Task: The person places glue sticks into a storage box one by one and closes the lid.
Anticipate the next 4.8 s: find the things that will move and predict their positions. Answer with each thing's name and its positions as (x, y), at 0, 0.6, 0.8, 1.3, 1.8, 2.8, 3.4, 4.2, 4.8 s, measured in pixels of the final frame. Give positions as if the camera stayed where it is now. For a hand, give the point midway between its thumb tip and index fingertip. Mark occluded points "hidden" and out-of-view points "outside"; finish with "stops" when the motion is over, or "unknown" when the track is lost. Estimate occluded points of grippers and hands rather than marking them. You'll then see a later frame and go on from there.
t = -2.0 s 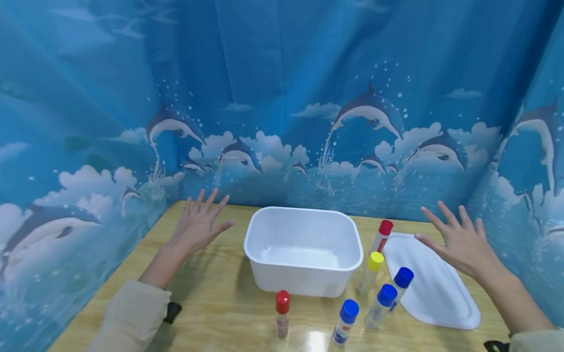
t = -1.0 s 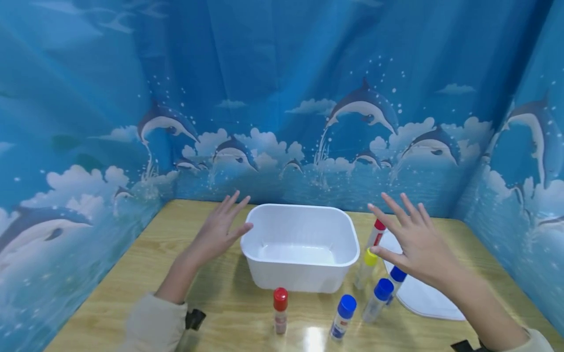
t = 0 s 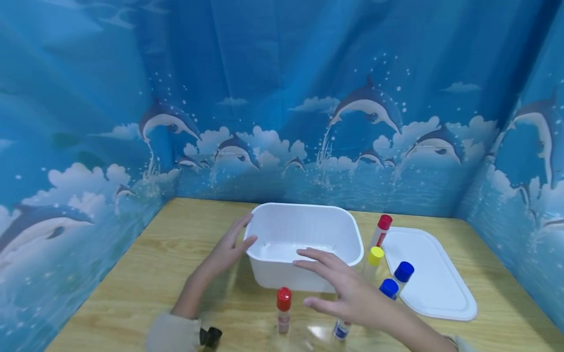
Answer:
red-capped clear glue stick: (284, 310) (284, 310) (284, 310) (284, 310) (283, 309) (281, 291) (275, 272) (277, 224) (273, 226)
right hand: (297, 281) (281, 288) (281, 290) (281, 297) (280, 297) (281, 274) (277, 248) (281, 198) (273, 205)

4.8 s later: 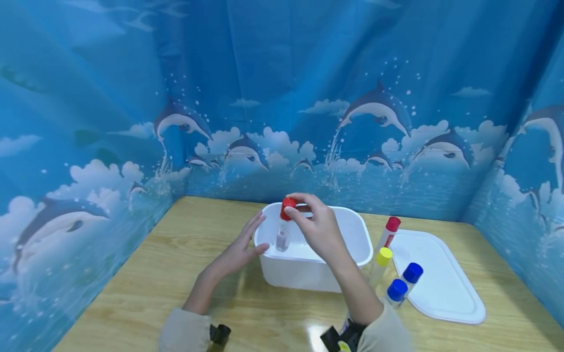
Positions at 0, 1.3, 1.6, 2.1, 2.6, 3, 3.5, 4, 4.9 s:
red-capped clear glue stick: (285, 224) (275, 241) (274, 242) (275, 244) stops
right hand: (286, 203) (273, 231) (273, 234) (274, 239) (273, 244) (273, 245) (275, 239) (303, 232) (361, 287)

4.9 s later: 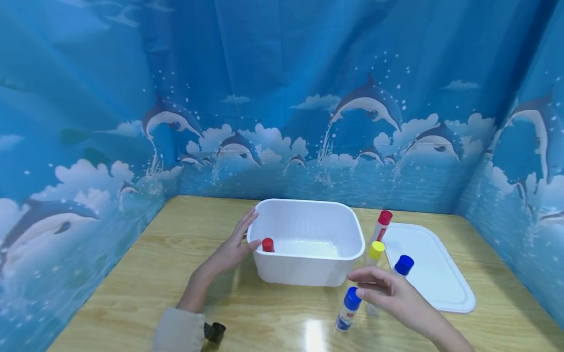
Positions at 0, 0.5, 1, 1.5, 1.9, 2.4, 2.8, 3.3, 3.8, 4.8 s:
blue-capped glue stick with blue label: (348, 310) (348, 310) (345, 307) (332, 278) (323, 257) (313, 228) (306, 211) (299, 211) (295, 223) (289, 239)
right hand: (353, 281) (350, 293) (347, 287) (336, 256) (329, 229) (322, 197) (312, 178) (302, 181) (294, 197) (286, 228)

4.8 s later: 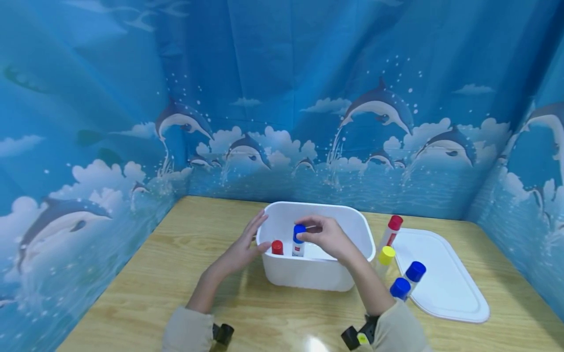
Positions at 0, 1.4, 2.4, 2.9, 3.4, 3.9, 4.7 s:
right hand: (296, 230) (290, 246) (328, 231) (389, 251) (401, 272) (398, 279) (392, 281)

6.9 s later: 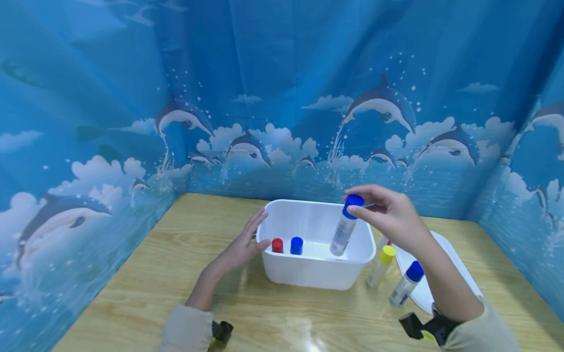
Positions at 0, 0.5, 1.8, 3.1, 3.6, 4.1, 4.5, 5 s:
blue-capped clear glue stick: (345, 226) (331, 229) (316, 246) stops
right hand: (348, 201) (330, 208) (310, 241) (310, 247) (325, 236) (387, 236) (415, 256) (412, 265)

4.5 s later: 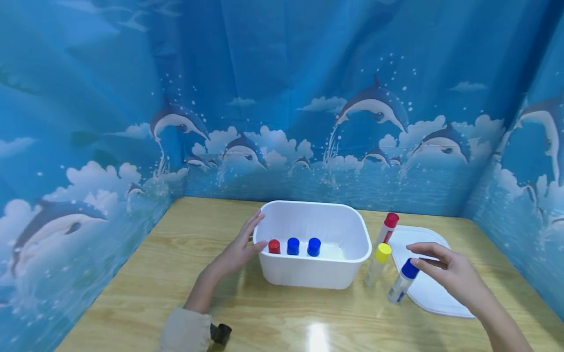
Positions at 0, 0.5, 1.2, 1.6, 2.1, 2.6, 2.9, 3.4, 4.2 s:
dark-blue-capped glue stick: (403, 281) (404, 281) (409, 276) (407, 267) (396, 253) (385, 235) (374, 229) (352, 221) (334, 238)
right hand: (409, 253) (408, 262) (414, 255) (413, 245) (407, 231) (398, 211) (387, 205) (364, 198) (337, 223)

